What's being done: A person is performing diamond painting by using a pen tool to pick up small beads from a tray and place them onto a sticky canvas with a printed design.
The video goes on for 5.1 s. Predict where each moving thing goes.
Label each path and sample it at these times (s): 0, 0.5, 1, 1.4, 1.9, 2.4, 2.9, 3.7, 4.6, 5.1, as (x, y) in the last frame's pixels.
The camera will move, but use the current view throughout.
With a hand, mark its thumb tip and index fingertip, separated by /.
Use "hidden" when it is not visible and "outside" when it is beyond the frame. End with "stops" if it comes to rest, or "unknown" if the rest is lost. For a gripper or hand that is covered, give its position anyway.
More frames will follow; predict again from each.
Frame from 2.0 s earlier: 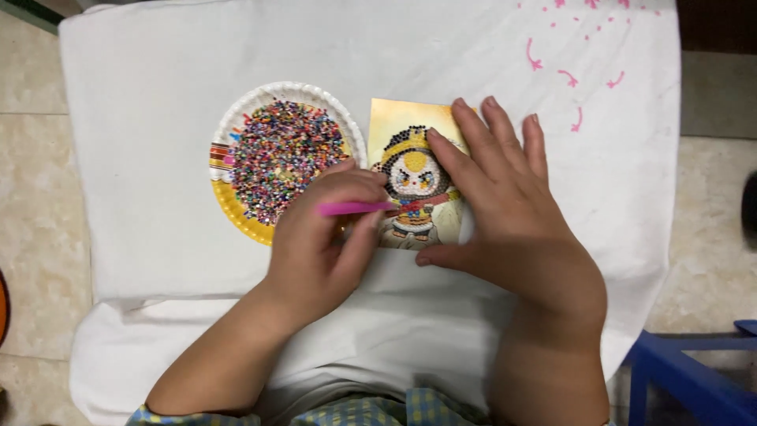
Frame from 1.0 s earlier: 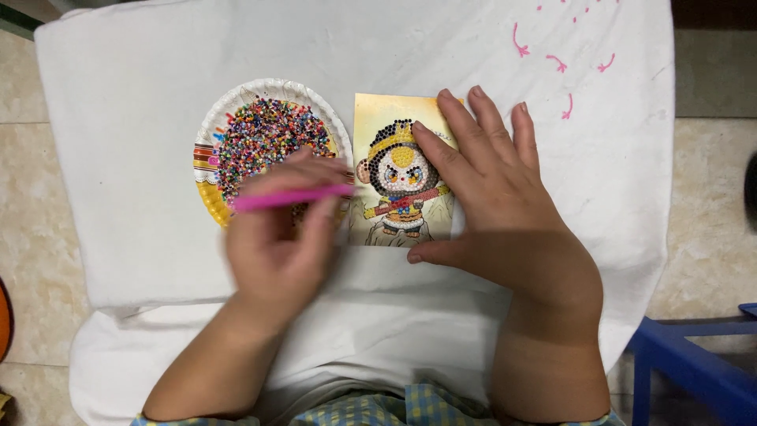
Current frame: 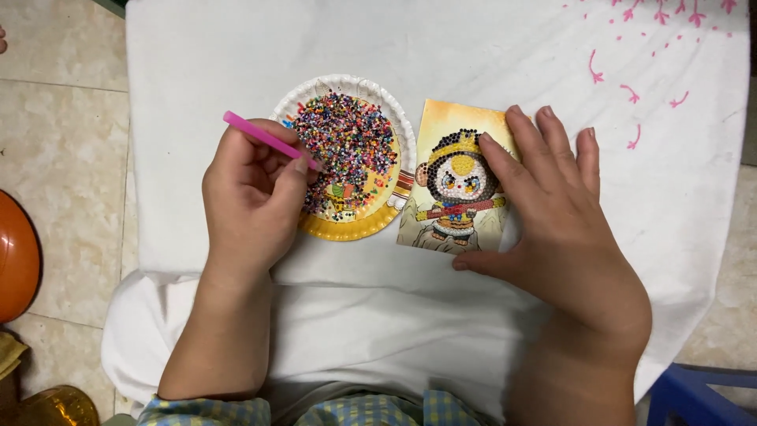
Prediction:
pink diamond painting pen: (273, 142) (286, 150) (323, 179) (432, 220) (438, 225) (330, 172) (282, 147) (281, 150) (281, 154) (285, 159)
left hand: (299, 159)/(292, 141) (301, 175)/(306, 159) (353, 191)/(347, 178) (449, 219)/(457, 216) (447, 219)/(460, 216) (346, 201)/(350, 182) (311, 166)/(302, 147) (306, 170)/(301, 151) (302, 177)/(300, 157) (309, 181)/(307, 166)

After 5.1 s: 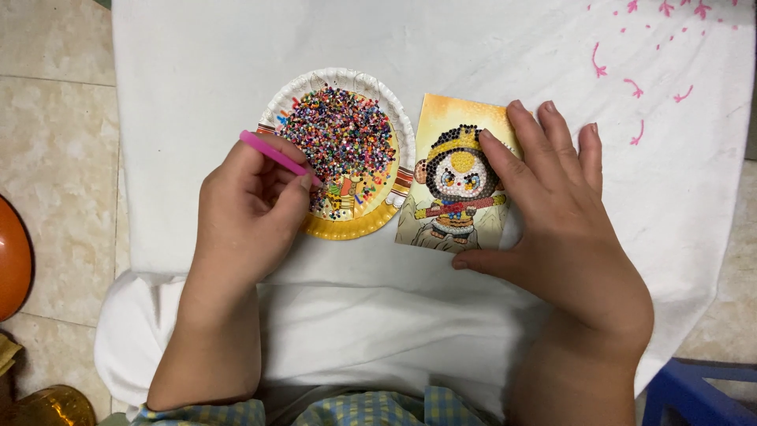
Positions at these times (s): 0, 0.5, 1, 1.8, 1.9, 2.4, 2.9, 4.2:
pink diamond painting pen: (280, 157) (272, 161) (283, 173) (287, 175) (283, 173) (410, 218) (415, 219) (284, 180)
left hand: (305, 180)/(302, 164) (290, 180)/(295, 160) (300, 190)/(303, 176) (305, 193)/(309, 179) (304, 189)/(306, 175) (429, 219)/(434, 212) (431, 215)/(438, 213) (307, 183)/(304, 177)

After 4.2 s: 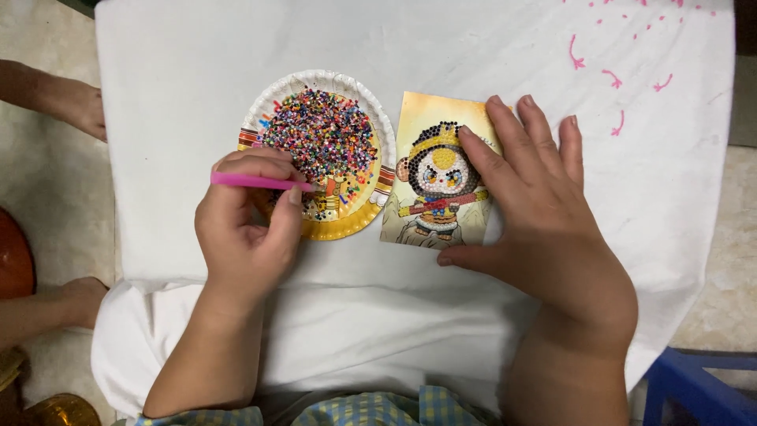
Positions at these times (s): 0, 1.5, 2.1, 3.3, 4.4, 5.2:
pink diamond painting pen: (265, 182) (210, 157) (223, 151) (238, 151) (289, 180) (386, 217)
left hand: (289, 185)/(285, 179) (249, 167)/(233, 152) (256, 157)/(244, 142) (260, 165)/(258, 146) (313, 184)/(309, 179) (406, 213)/(408, 205)

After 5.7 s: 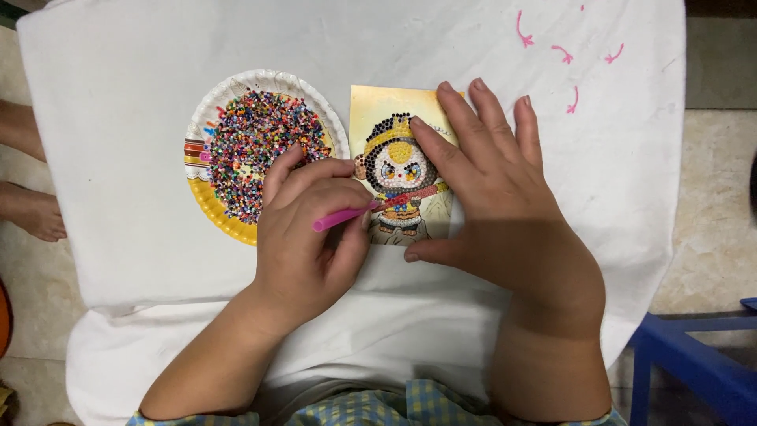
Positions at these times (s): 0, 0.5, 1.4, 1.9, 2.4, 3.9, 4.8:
pink diamond painting pen: (345, 215) (284, 209) (214, 176) (166, 162) (207, 171) (379, 222) (191, 171)
left hand: (365, 207)/(364, 205) (320, 202)/(326, 200) (246, 184)/(234, 166) (208, 165)/(191, 154) (241, 178)/(228, 163) (395, 211)/(401, 210) (226, 186)/(213, 167)

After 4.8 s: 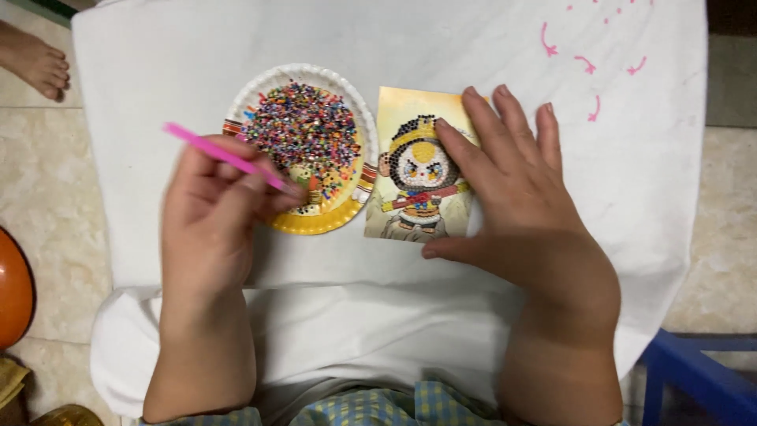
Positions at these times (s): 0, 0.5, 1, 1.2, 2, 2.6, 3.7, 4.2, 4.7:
pink diamond painting pen: (229, 159) (242, 156) (256, 159) (246, 158) (400, 216) (408, 217) (269, 173) (201, 149) (218, 158)
left hand: (260, 175)/(250, 157) (272, 163)/(263, 147) (279, 166)/(278, 152) (273, 164)/(268, 150) (412, 205)/(417, 201) (416, 207)/(424, 209) (291, 190)/(288, 174) (236, 154)/(223, 142) (245, 162)/(237, 147)

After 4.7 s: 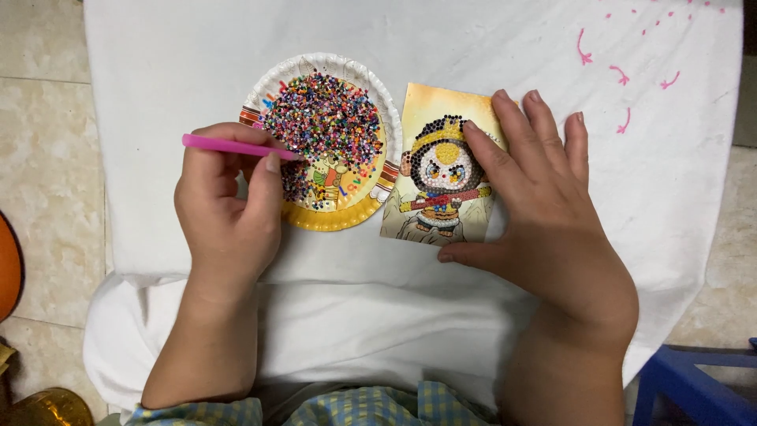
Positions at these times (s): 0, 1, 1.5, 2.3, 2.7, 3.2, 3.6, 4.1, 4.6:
pink diamond painting pen: (240, 148) (318, 181) (200, 144) (245, 150) (261, 152) (242, 151) (238, 147) (263, 154) (245, 151)
left hand: (268, 154)/(260, 138) (341, 179)/(341, 174) (232, 151)/(223, 137) (271, 159)/(263, 143) (284, 160)/(279, 145) (273, 159)/(262, 144) (262, 154)/(256, 135) (285, 156)/(284, 145) (269, 154)/(268, 143)

